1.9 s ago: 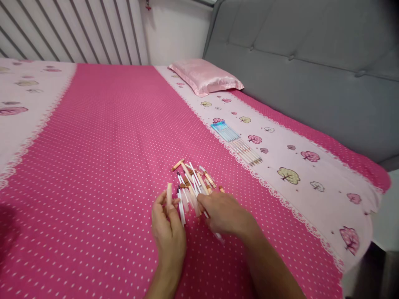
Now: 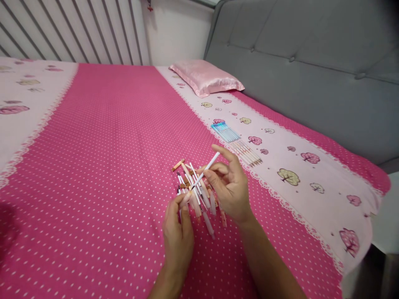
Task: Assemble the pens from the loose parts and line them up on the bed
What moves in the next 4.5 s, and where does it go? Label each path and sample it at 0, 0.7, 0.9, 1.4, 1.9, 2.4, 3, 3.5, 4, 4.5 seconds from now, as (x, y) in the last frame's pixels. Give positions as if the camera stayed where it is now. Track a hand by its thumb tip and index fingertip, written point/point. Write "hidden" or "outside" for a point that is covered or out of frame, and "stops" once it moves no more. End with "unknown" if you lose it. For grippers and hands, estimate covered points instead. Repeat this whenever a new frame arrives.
pale pink pen barrel: (185, 201) (189, 200) (194, 199) (192, 199) (194, 198) (199, 200) (199, 200) (199, 200) (199, 201) (202, 204)
white pen refill: (206, 169) (201, 176) (203, 176) hidden hidden hidden hidden hidden hidden hidden
peach pen top section: (224, 197) (224, 197) (224, 197) (224, 197) (223, 184) (213, 169) (206, 176) (204, 178) (204, 179) (204, 181)
left hand: (186, 204)/(188, 196) (191, 206)/(193, 194) (196, 207)/(198, 193) (196, 206)/(195, 192) (198, 206)/(195, 192) (201, 208)/(203, 195) (200, 207)/(202, 194) (201, 208)/(202, 194) (200, 208)/(202, 195) (206, 208)/(208, 199)
right hand: (207, 170)/(212, 145) (203, 176)/(204, 154) (207, 176)/(203, 159) (224, 176)/(225, 182) (219, 183)/(222, 186) (215, 166)/(213, 161) (207, 175)/(204, 171) (205, 178)/(204, 172) (204, 182)/(202, 174) (204, 189)/(201, 181)

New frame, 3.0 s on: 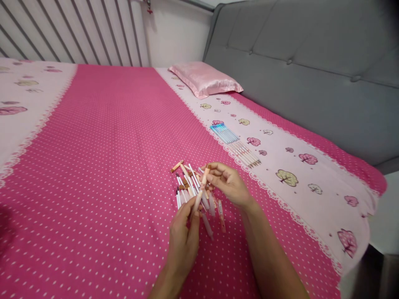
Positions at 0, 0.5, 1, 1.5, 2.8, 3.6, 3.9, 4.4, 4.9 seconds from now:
pale pink pen barrel: (198, 201) (198, 201) (198, 203) (201, 205) (208, 226) stops
peach pen top section: (204, 178) (203, 179) (203, 181) (203, 183) (203, 189) stops
left hand: (199, 209)/(201, 196) (200, 209)/(201, 196) (199, 209)/(201, 196) (205, 209)/(207, 200) (210, 214)/(214, 211) (209, 213)/(218, 211) stops
right hand: (206, 177)/(203, 172) (204, 179)/(203, 173) (203, 184)/(201, 176) (203, 190)/(200, 183) (202, 203)/(196, 191) (203, 203)/(192, 185) (206, 199)/(191, 183) (205, 202)/(192, 183) (207, 197)/(192, 179)

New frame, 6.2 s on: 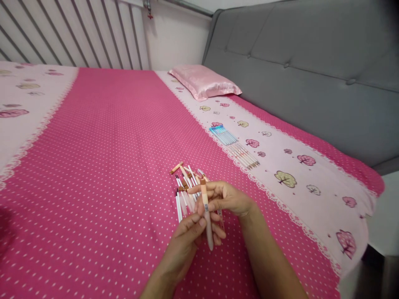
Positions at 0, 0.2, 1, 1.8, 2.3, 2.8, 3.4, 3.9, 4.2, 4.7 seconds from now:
pale pink pen barrel: (209, 232) (208, 229) (195, 218) (184, 211) (195, 210) (200, 210) (197, 209) (196, 210) (190, 210) (175, 209)
peach pen top section: (204, 195) (206, 194) (188, 191) (178, 189) (196, 190) (203, 191) (200, 190) (198, 191) (185, 190) (152, 198)
brown pen cap: (182, 189) (182, 189) (182, 189) (198, 178) (208, 171) (206, 175) (201, 177) (199, 178) (181, 178) (138, 190)
left hand: (207, 217)/(220, 219) (208, 215)/(217, 215) (198, 210)/(198, 206) (187, 210)/(188, 204) (200, 212)/(201, 206) (206, 214)/(207, 209) (203, 214)/(203, 206) (201, 213)/(199, 206) (197, 210)/(192, 205) (181, 204)/(171, 203)
right hand: (207, 209)/(190, 191) (207, 208)/(192, 191) (198, 187)/(187, 179) (184, 189)/(177, 185) (209, 170)/(209, 165) (208, 174)/(208, 168) (203, 178)/(201, 172) (200, 181)/(198, 172) (198, 182)/(198, 176) (188, 225)/(187, 207)

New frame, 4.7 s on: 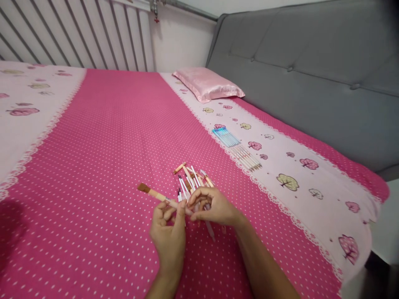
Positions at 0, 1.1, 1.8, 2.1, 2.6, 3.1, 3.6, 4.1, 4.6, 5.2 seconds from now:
pale pink pen barrel: (178, 207) (182, 206) (224, 153) (223, 146) (219, 142) stops
peach pen top section: (156, 195) (160, 199) (217, 140) (216, 136) (213, 135) stops
brown pen cap: (143, 188) (144, 193) (214, 133) (213, 130) stops
left hand: (184, 202)/(175, 202) (143, 196)/(138, 187) (182, 204)/(179, 199) (180, 203)/(177, 199) (178, 201)/(176, 200) (175, 201)/(175, 199) stops
right hand: (191, 223)/(190, 206) (189, 217)/(188, 207) (227, 159)/(227, 157) (226, 152)/(226, 150) (222, 144)/(224, 146) (221, 143)/(224, 145) (223, 145)/(222, 144) (223, 146)/(224, 144) (225, 146)/(225, 143) (224, 144)/(225, 141)

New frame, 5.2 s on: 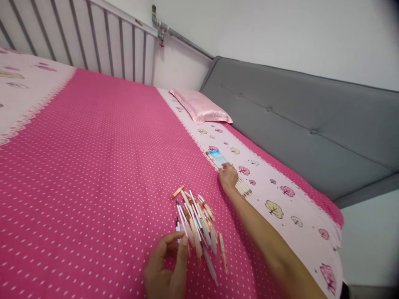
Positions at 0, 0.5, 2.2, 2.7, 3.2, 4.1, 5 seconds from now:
right hand: (223, 168)/(223, 165) (264, 238)/(262, 232) unknown

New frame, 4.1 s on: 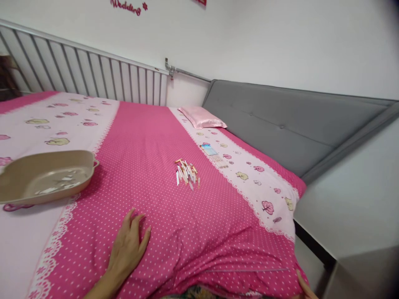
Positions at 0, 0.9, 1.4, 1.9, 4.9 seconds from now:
left hand: (148, 227)/(143, 216) (149, 227)/(146, 216) (150, 227)/(146, 217) (150, 227)/(147, 218) (223, 204)/(228, 197)

